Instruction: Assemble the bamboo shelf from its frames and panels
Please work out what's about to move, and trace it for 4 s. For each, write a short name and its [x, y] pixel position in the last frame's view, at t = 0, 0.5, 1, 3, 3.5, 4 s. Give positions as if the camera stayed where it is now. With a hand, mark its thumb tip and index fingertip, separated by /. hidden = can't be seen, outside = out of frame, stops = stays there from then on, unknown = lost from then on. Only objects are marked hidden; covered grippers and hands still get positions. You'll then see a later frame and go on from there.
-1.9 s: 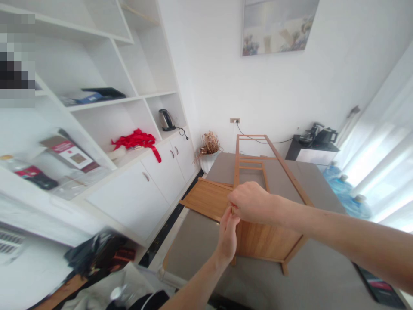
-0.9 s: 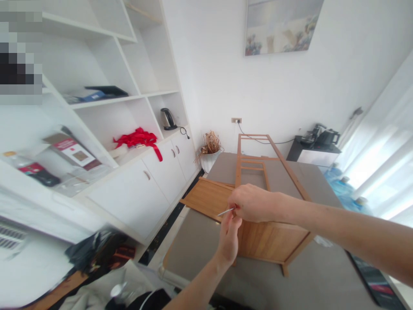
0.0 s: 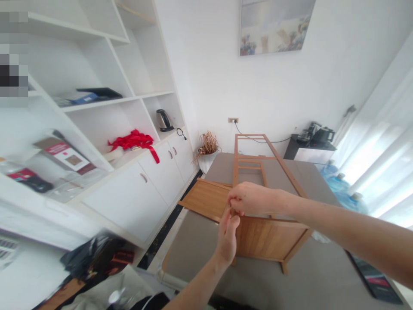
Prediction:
small metal hex key: [231, 208] [236, 208] [233, 201] [222, 203] [227, 197] [234, 206]
right hand: [237, 204]/[235, 212] [239, 207]/[236, 212] [237, 207]/[241, 212] [237, 208]/[234, 211] [233, 202]/[225, 198] [239, 205]/[240, 212]

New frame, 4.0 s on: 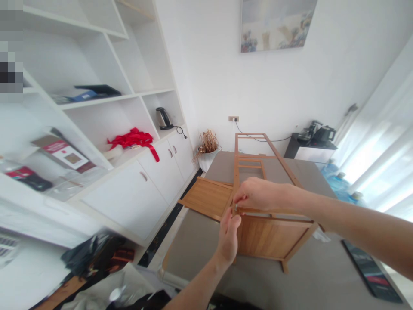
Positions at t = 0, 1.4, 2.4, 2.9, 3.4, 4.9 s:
small metal hex key: [236, 206] [229, 197] hidden [242, 220] hidden hidden

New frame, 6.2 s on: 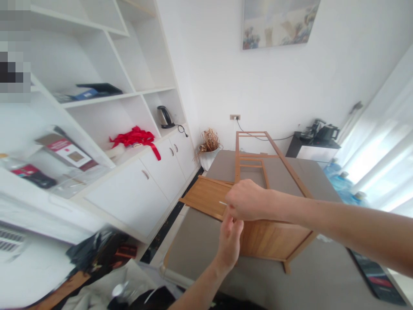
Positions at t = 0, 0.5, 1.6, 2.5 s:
bamboo shelf frame assembly: [267, 222] [268, 218] [273, 222] [281, 221]
left hand: [240, 218]/[244, 208] [240, 217]/[244, 206] [240, 224]/[245, 219] [243, 216]/[249, 214]
right hand: [232, 206]/[238, 208] [239, 211]/[240, 209] [238, 217]/[245, 214] [246, 209]/[246, 213]

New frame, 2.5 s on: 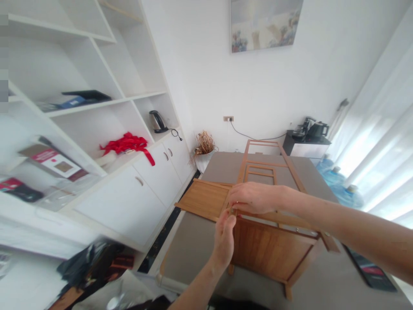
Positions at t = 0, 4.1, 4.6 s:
bamboo shelf frame assembly: [270, 219] [249, 176] [250, 171]
left hand: [233, 217]/[239, 214] [208, 148]/[210, 152] [209, 143]/[211, 145]
right hand: [235, 209]/[235, 214] [264, 197]/[264, 201] [292, 162]/[287, 158]

